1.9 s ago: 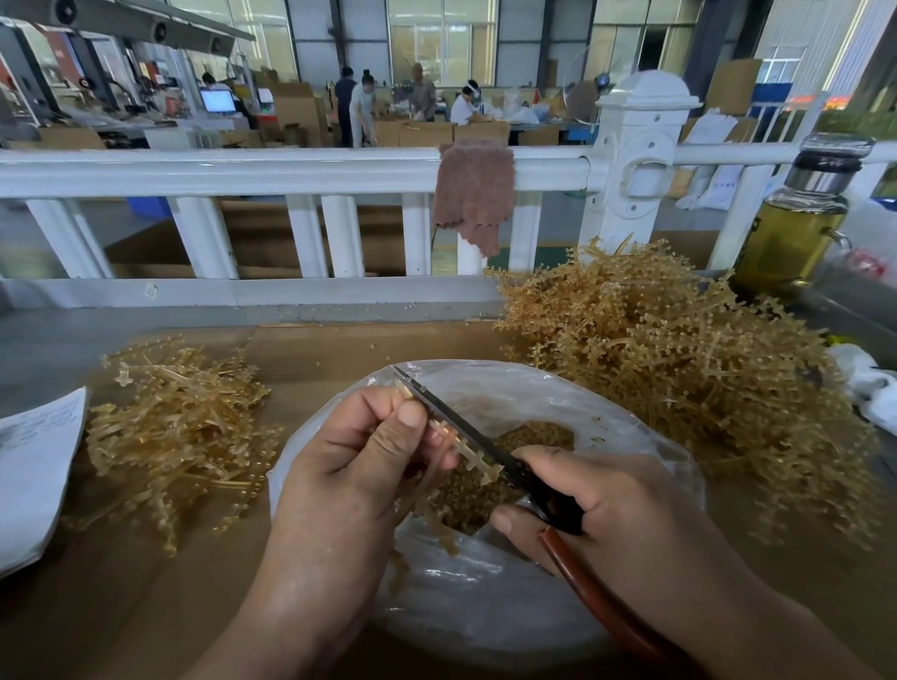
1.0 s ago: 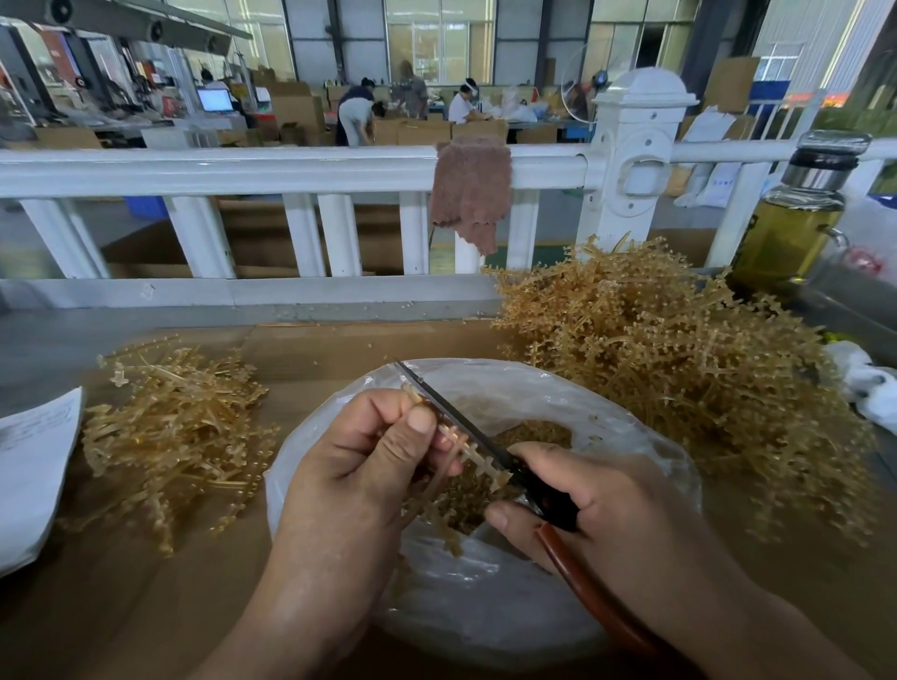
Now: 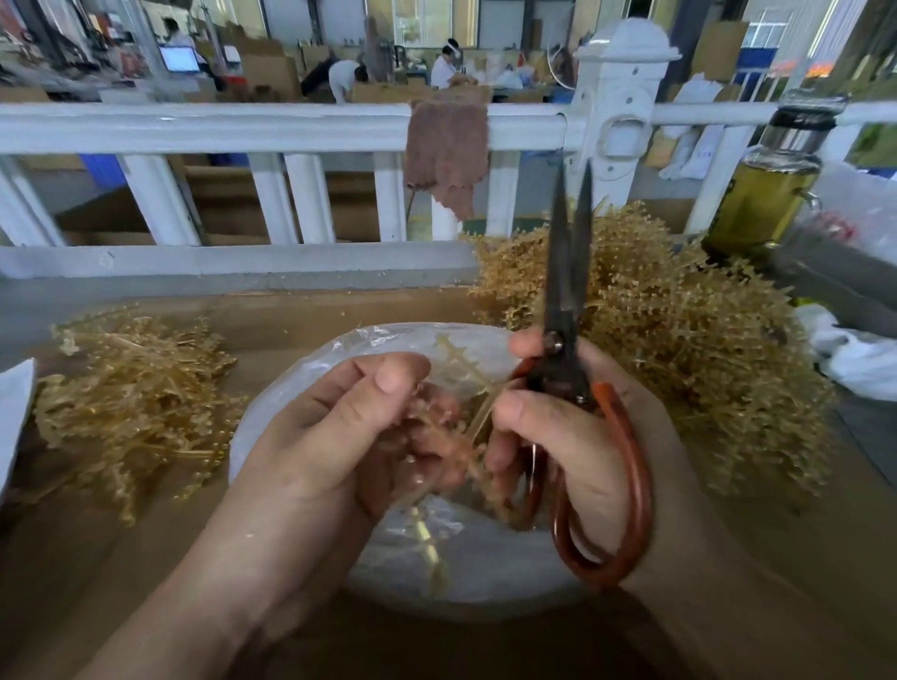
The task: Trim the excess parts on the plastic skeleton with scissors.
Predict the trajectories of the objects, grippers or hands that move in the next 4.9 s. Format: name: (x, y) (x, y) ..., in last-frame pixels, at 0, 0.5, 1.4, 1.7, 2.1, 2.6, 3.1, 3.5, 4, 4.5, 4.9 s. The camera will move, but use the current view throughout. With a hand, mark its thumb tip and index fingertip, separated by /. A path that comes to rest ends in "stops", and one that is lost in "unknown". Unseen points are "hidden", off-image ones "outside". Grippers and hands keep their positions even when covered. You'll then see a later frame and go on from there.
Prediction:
red-handled scissors: (562, 358) (613, 337) (535, 396) (510, 423) (501, 437) (510, 432) (507, 434) (512, 421) (507, 434) stops
amber plastic skeleton: (455, 421) (472, 399) (307, 318) (294, 315) (308, 316) (318, 321) (330, 324) (340, 330) (367, 334) (376, 340) (375, 339)
left hand: (431, 376)/(448, 371) (464, 462)/(485, 425) (332, 359)/(324, 355) (333, 354)/(304, 347) (342, 368)/(327, 352) (350, 385)/(334, 369) (358, 384)/(340, 368) (362, 383)/(353, 369) (393, 391)/(381, 378) (400, 394)/(388, 380) (405, 396)/(389, 383)
right hand: (499, 407)/(507, 348) (525, 371)/(560, 320) (493, 448)/(489, 375) (483, 491)/(468, 397) (472, 514)/(468, 443) (487, 508)/(473, 435) (481, 502)/(472, 436) (485, 490)/(472, 405) (480, 491)/(475, 431) (475, 491)/(483, 445) (476, 489)/(489, 450)

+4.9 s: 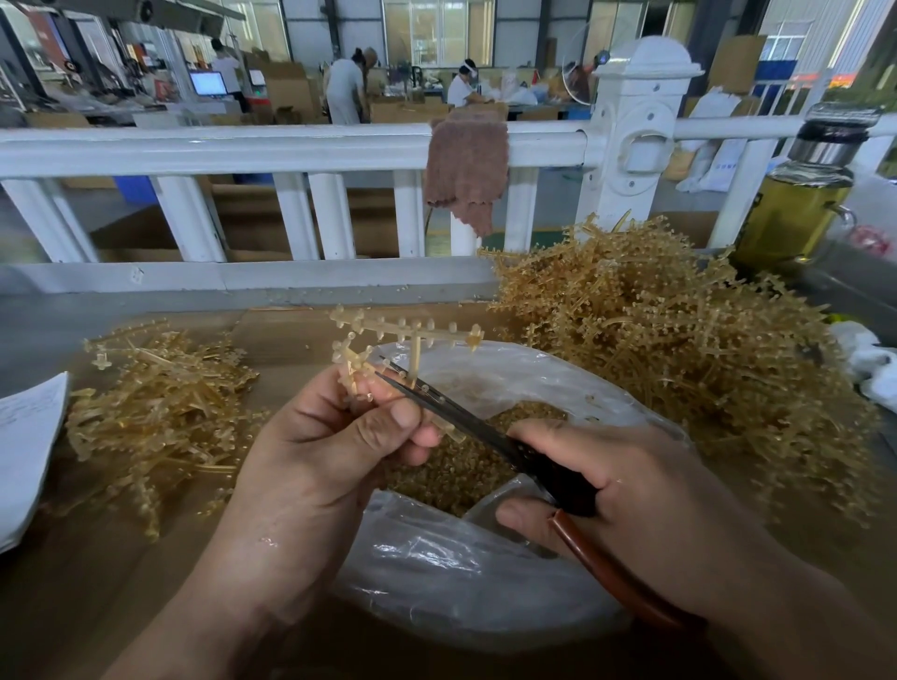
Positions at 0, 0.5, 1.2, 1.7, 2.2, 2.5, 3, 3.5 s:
amber plastic skeleton: (399, 359) (391, 358) (378, 356) (376, 354) (372, 350) stops
left hand: (430, 419)/(412, 403) (419, 421)/(405, 403) (399, 420)/(384, 406) (402, 404)/(377, 404) (391, 396)/(378, 393) (394, 396)/(380, 392) (403, 402)/(377, 395) (383, 399)/(377, 393)
right hand: (500, 514)/(513, 472) (497, 506)/(520, 479) (498, 510)/(509, 469) (498, 510)/(514, 469) (503, 509)/(517, 441) (504, 508)/(515, 436) (506, 522)/(505, 441) (508, 524)/(501, 444)

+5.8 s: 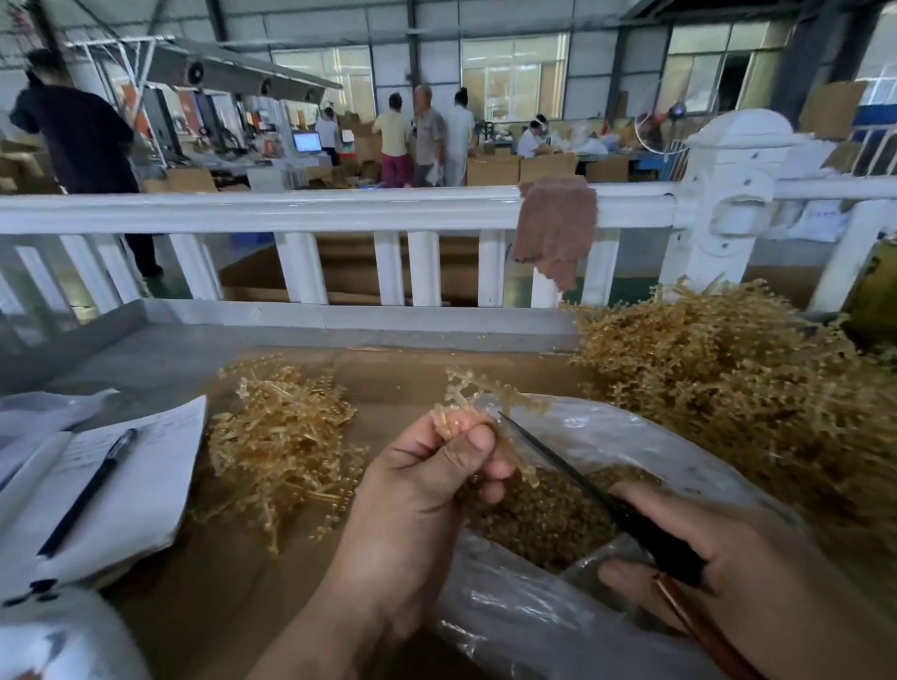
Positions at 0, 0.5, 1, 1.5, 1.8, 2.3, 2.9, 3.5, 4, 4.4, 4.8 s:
amber plastic skeleton: hidden (481, 417) (488, 421) (487, 423) (486, 425) (488, 423) (492, 417) (492, 414) (502, 420) stops

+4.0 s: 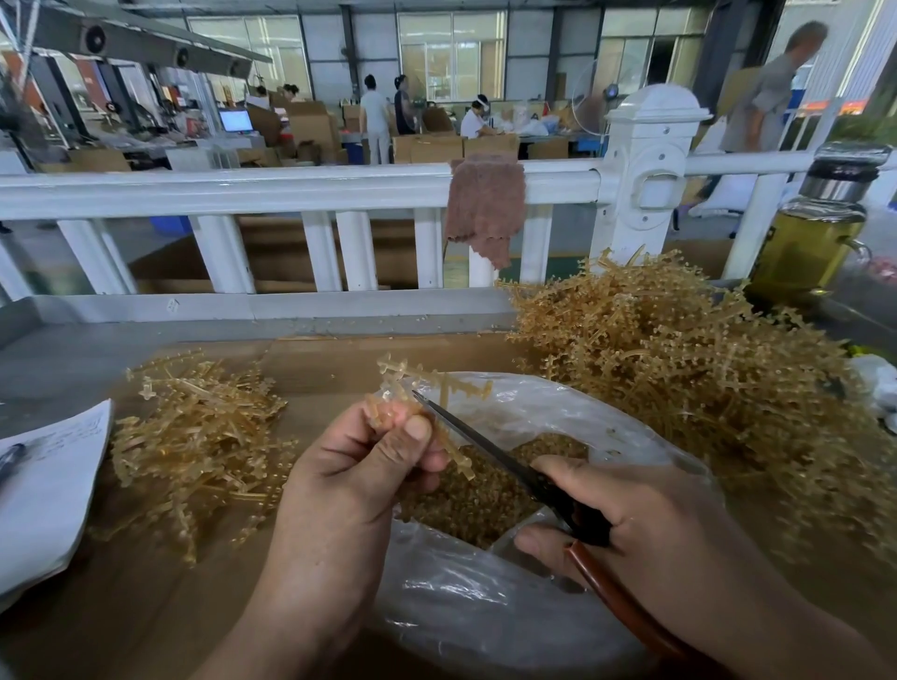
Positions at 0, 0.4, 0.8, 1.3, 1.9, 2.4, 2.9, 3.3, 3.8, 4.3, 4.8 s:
amber plastic skeleton: (418, 395) (420, 399) (416, 397) (418, 399) (423, 413) (435, 401) (437, 404) (431, 402) (441, 424) (463, 442) (465, 444)
left hand: (433, 423)/(430, 437) (407, 412)/(414, 431) (404, 414)/(409, 440) (405, 421)/(404, 443) (399, 414)/(403, 431) (409, 413)/(423, 436) (412, 414)/(419, 428) (398, 413)/(408, 429) (421, 425)/(425, 439) (447, 429)/(447, 462) (447, 435)/(451, 457)
right hand: (525, 547)/(525, 447) (526, 548)/(527, 451) (517, 539)/(527, 461) (523, 553)/(528, 449) (519, 559)/(528, 455) (513, 557)/(524, 450) (516, 559)/(515, 464) (516, 542)/(517, 480) (504, 536)/(509, 457) (509, 566)/(517, 431) (505, 550)/(514, 455)

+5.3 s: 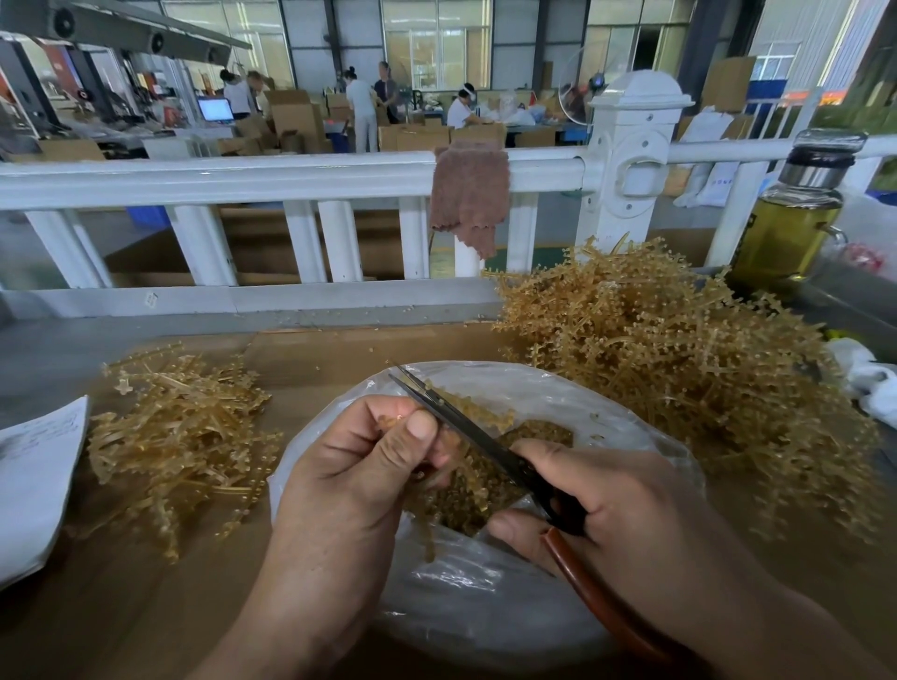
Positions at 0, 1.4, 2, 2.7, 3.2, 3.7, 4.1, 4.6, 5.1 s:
red-handled scissors: (527, 474) (522, 477) (521, 477) (524, 475) (553, 429) (611, 403) (581, 420) (530, 476) (527, 476)
amber plastic skeleton: (451, 429) (457, 430) (455, 430) (460, 430) (457, 433) (518, 429) (441, 400) (346, 352) (337, 342)
left hand: (430, 423)/(435, 441) (434, 428)/(436, 437) (432, 430)/(436, 433) (433, 428)/(434, 435) (448, 408)/(443, 427) (517, 488)/(519, 452) (451, 437)/(436, 432) (356, 388)/(348, 402) (358, 388)/(345, 401)
right hand: (493, 532)/(502, 460) (493, 538)/(488, 448) (491, 542)/(485, 445) (493, 524)/(491, 475) (506, 477)/(509, 417) (538, 433)/(560, 375) (522, 467)/(529, 395) (524, 565)/(488, 457) (511, 567)/(485, 463)

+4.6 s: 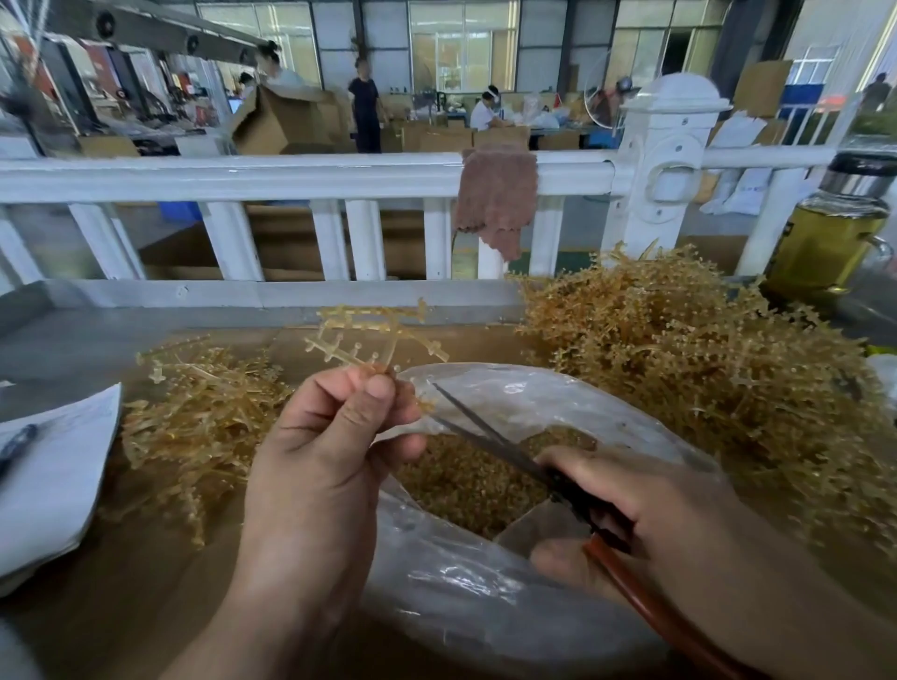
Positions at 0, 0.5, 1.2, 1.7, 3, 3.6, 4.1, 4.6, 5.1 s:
amber plastic skeleton: (376, 351) (367, 340) (363, 362) (383, 355) (381, 358) (411, 369) stops
left hand: (385, 387)/(376, 400) (386, 387)/(374, 399) (413, 406)/(386, 403) (436, 415)/(404, 410) (429, 419)/(404, 410) (434, 416)/(432, 419) (437, 420)/(429, 424) stops
right hand: (553, 575)/(514, 462) (540, 576)/(510, 468) (514, 555)/(514, 464) (527, 557)/(521, 465) (548, 558)/(531, 441) (536, 556)/(525, 456) (532, 551)/(525, 449) (536, 539)/(539, 468) (532, 541)/(544, 461)

